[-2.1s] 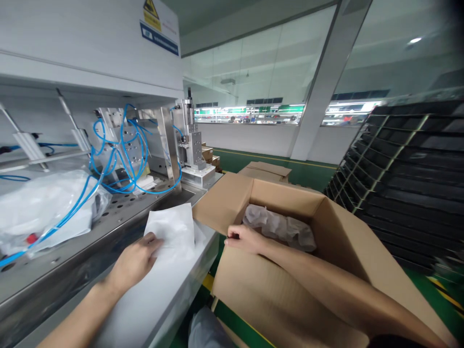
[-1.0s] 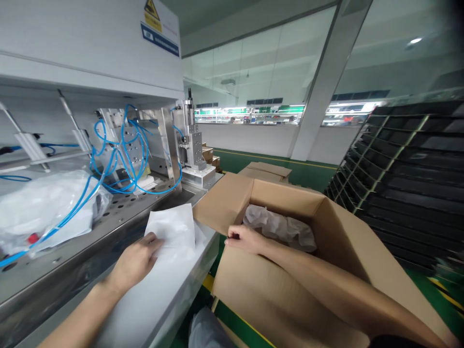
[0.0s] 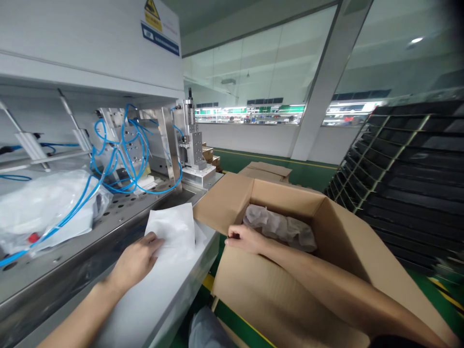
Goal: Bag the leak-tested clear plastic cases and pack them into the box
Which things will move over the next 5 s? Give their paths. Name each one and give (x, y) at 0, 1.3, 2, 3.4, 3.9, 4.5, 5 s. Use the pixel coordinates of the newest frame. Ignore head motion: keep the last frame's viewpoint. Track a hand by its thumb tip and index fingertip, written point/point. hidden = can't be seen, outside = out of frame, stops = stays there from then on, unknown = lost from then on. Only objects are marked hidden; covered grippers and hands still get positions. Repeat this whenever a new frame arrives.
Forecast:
left hand: (148, 253)/(163, 247) (148, 254)/(164, 246) (150, 253)/(162, 245) (158, 248)/(165, 247) stops
right hand: (226, 241)/(233, 241) (226, 241)/(232, 241) (220, 240)/(229, 241) (207, 171)/(209, 171) (202, 165)/(205, 169) (202, 169)/(203, 169) (204, 164)/(205, 165)

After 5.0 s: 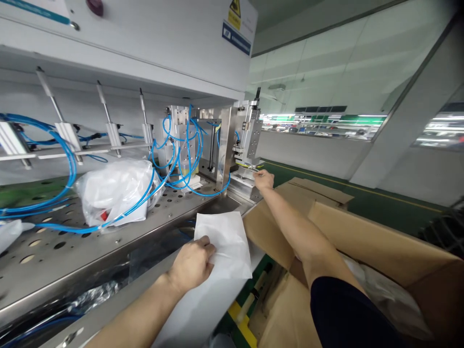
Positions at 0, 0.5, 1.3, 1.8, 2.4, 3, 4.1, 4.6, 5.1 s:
white protective bag: (224, 244) (224, 245) (219, 250) (212, 248) (205, 243) (192, 244) (215, 270) (231, 269) (234, 265)
clear plastic case: (246, 175) (274, 220) (235, 296) (242, 276) (228, 264) hidden hidden hidden hidden
left hand: (205, 262)/(211, 262) (206, 260)/(210, 261) (203, 256)/(204, 258) (211, 256)/(213, 255) (213, 263)/(216, 253) (219, 277)/(223, 261) (241, 322)/(247, 294) (214, 250)/(222, 250) unknown
right hand: (255, 174)/(256, 175) (295, 233)/(294, 233) (255, 302)/(258, 304) (259, 287)/(259, 286) (240, 273)/(241, 272) (226, 272)/(225, 272) (226, 284)/(227, 262) unknown

